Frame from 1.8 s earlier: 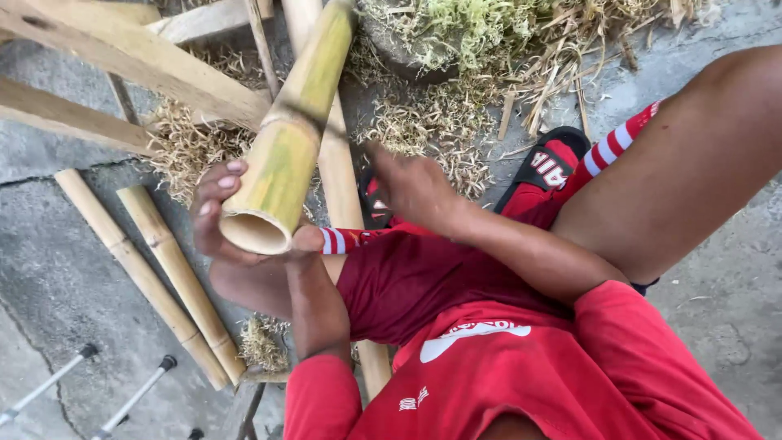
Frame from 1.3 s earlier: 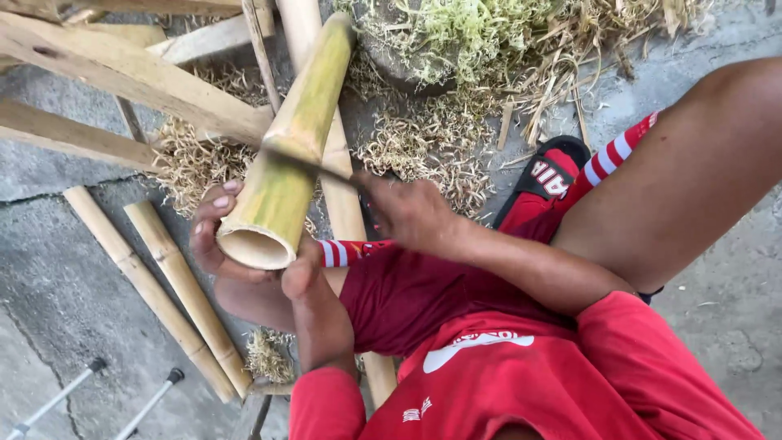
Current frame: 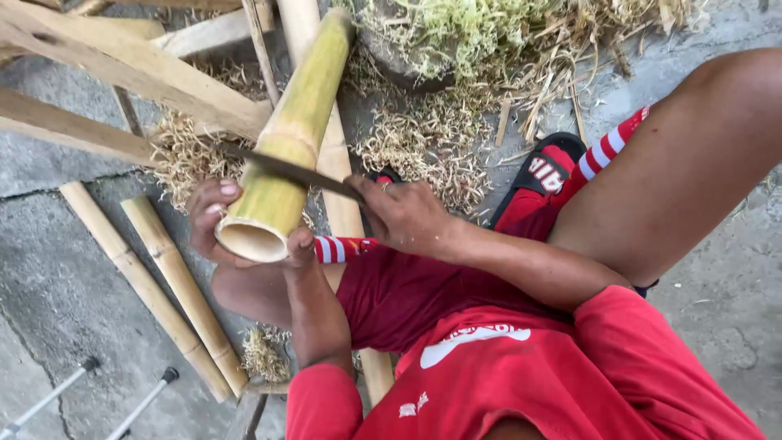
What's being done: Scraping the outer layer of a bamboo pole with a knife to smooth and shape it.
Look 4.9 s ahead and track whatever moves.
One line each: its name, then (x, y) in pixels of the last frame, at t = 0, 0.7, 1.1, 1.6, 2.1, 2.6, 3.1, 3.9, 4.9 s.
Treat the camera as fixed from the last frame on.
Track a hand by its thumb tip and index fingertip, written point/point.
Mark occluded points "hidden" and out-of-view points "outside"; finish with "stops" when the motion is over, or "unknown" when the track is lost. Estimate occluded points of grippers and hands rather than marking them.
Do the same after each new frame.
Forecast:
yellow-green hollow bamboo tube: (292, 138) (284, 145) (289, 142) (282, 140) (280, 145) (277, 139) (272, 142) (281, 143) (275, 138)
long dark-bladed knife: (328, 183) (322, 173) (330, 170) (324, 177) (320, 179) (317, 189) (320, 167) (374, 112) (348, 122)
left hand: (312, 239)/(216, 211) (299, 239)/(197, 209) (299, 233)/(178, 212) (304, 238)/(199, 207) (300, 245)/(198, 212) (299, 238)/(193, 202) (287, 244)/(185, 206) (295, 226)/(168, 183) (287, 244)/(194, 215)
right hand: (376, 202)/(361, 168) (371, 204)/(357, 167) (375, 190)/(362, 156) (376, 199)/(360, 162) (371, 197)/(355, 169) (372, 201)/(353, 165) (362, 196)/(349, 161) (401, 146)/(401, 133) (376, 175)/(367, 146)

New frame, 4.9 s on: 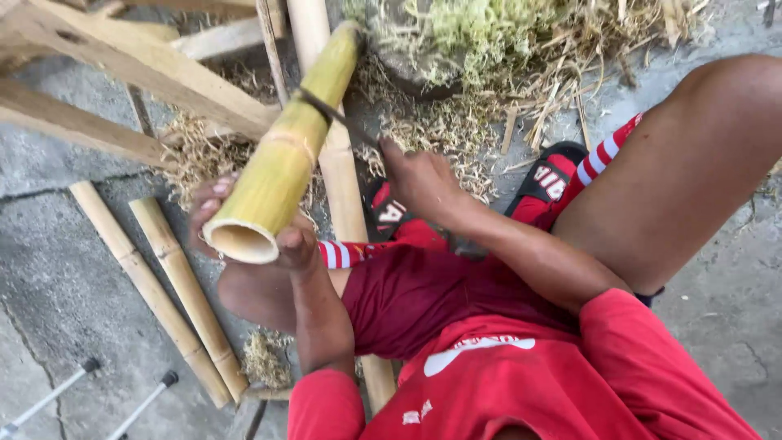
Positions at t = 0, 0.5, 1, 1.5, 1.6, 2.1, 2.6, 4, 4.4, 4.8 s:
yellow-green hollow bamboo tube: (288, 143) (293, 152) (283, 146) (281, 154) (286, 149) (284, 158) (286, 154) (289, 147) (296, 143) (298, 149)
long dark-bladed knife: (357, 131) (339, 178) (323, 180) (335, 166) (340, 167) (336, 166) (329, 179) (331, 164) (326, 187) (340, 167)
left hand: (298, 244)/(209, 215) (301, 243)/(214, 218) (292, 247)/(209, 222) (275, 230)/(202, 207) (279, 233)/(207, 210) (282, 231)/(201, 219) (295, 244)/(209, 207) (302, 246)/(208, 206) (324, 247)/(224, 206) (311, 250)/(218, 212)
right hand: (383, 182)/(375, 154) (377, 202)/(363, 168) (375, 206)/(357, 173) (375, 194)/(361, 162) (380, 187)/(367, 159) (376, 192)/(369, 169) (371, 209)/(358, 170) (371, 198)/(360, 162) (378, 199)/(362, 166) (377, 195)/(366, 166)

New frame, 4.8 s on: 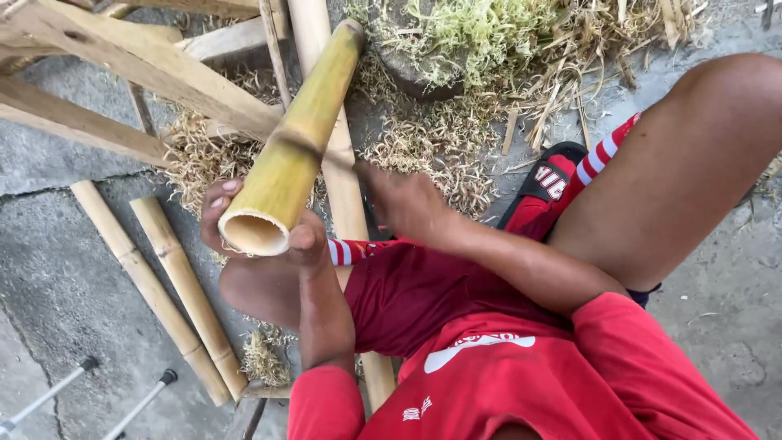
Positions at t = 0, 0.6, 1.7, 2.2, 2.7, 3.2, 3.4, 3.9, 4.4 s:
yellow-green hollow bamboo tube: (296, 139) (291, 133) (289, 137) (287, 149) (282, 139) (287, 149) (291, 137) (267, 143) (293, 150)
long dark-bladed knife: (338, 160) (350, 129) (347, 134) (325, 181) (324, 169) (333, 162) (377, 109) (435, 96) (345, 175)
left hand: (310, 242)/(215, 203) (305, 250)/(209, 209) (309, 246)/(217, 203) (298, 246)/(208, 206) (284, 237)/(199, 202) (298, 243)/(196, 204) (300, 239)/(195, 200) (255, 218)/(173, 202) (298, 221)/(223, 216)
right hand: (376, 188)/(365, 159) (380, 174)/(372, 154) (379, 175)/(366, 151) (372, 194)/(361, 163) (368, 196)/(354, 169) (369, 189)/(363, 160) (402, 144)/(402, 141) (425, 131)/(427, 106) (399, 210)/(391, 180)

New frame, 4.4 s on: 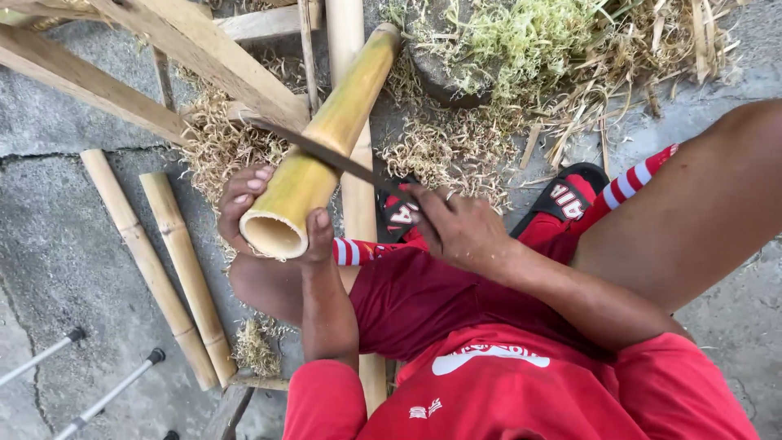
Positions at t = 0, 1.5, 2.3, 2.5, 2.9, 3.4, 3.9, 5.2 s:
long dark-bladed knife: (364, 175) (372, 176) (361, 173) (376, 165) (385, 158) (361, 163) (383, 156) (393, 128)
left hand: (320, 217)/(242, 204) (297, 209)/(227, 203) (303, 215)/(227, 208) (300, 215)/(223, 204) (296, 213)/(226, 204) (304, 217)/(227, 203) (303, 212)/(226, 195) (317, 227)/(254, 192)
right hand: (415, 216)/(410, 184) (417, 203)/(411, 185) (411, 202)/(407, 182) (418, 199)/(418, 182) (420, 187)/(424, 176) (408, 196)/(413, 183) (416, 191)/(420, 174) (428, 159)/(435, 156)

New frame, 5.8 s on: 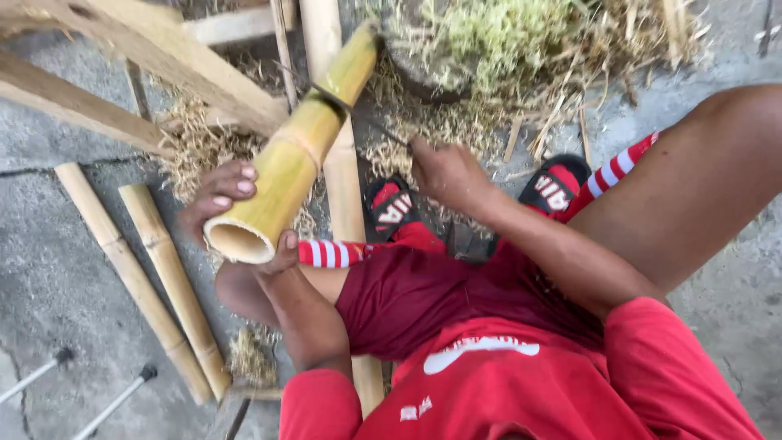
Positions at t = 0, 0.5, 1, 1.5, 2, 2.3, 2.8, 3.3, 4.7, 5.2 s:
yellow-green hollow bamboo tube: (297, 144) (299, 149) (296, 151) (284, 96) (250, 73) (248, 89) (242, 111) (262, 126) (276, 137) (277, 143)
long dark-bladed knife: (382, 128) (363, 162) (402, 112) (417, 98) (415, 94) (406, 104) (372, 118) (341, 150) (324, 209) (332, 177)
left hand: (295, 235)/(222, 208) (300, 238)/(228, 205) (299, 242)/(230, 207) (339, 95)/(288, 52) (270, 99)/(194, 32) (275, 119)/(214, 46) (205, 151)/(129, 101) (206, 223)/(118, 161) (244, 252)/(153, 194) (247, 254)/(158, 197)
right hand: (414, 162)/(420, 154) (403, 184)/(407, 174) (429, 143)/(431, 141) (434, 143)/(432, 138) (431, 142)/(431, 140) (422, 150)/(425, 137) (401, 165)/(401, 152) (379, 193)/(375, 172) (380, 227)/(373, 204) (379, 213)/(382, 192)

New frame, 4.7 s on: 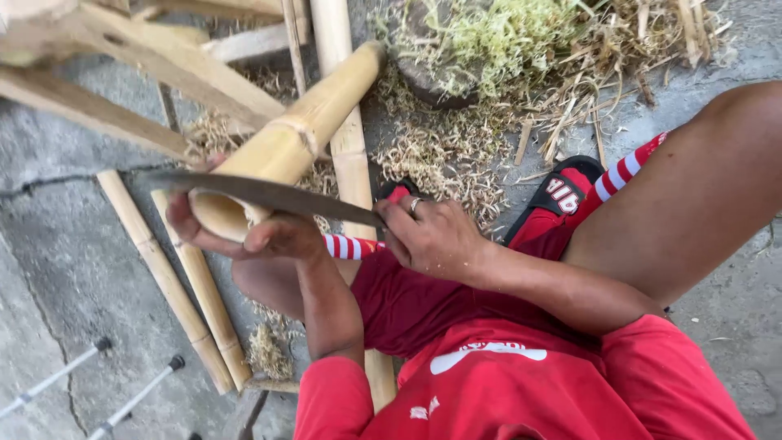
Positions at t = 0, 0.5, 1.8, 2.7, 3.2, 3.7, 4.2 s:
long dark-bladed knife: (336, 209) (345, 178) (344, 177) (375, 140) (346, 161) (349, 159) (347, 151)
left hand: (254, 247)/(175, 190) (258, 249)/(180, 193) (237, 230)/(173, 199) (234, 226)/(172, 208) (236, 220)/(170, 197) (235, 223)/(173, 205) (234, 220)/(171, 204)
right hand: (390, 228)/(383, 205) (390, 214)/(394, 194) (397, 200)/(403, 189) (399, 189)/(406, 180) (388, 191)/(395, 182) (394, 190)/(400, 178) (395, 191)/(399, 181)

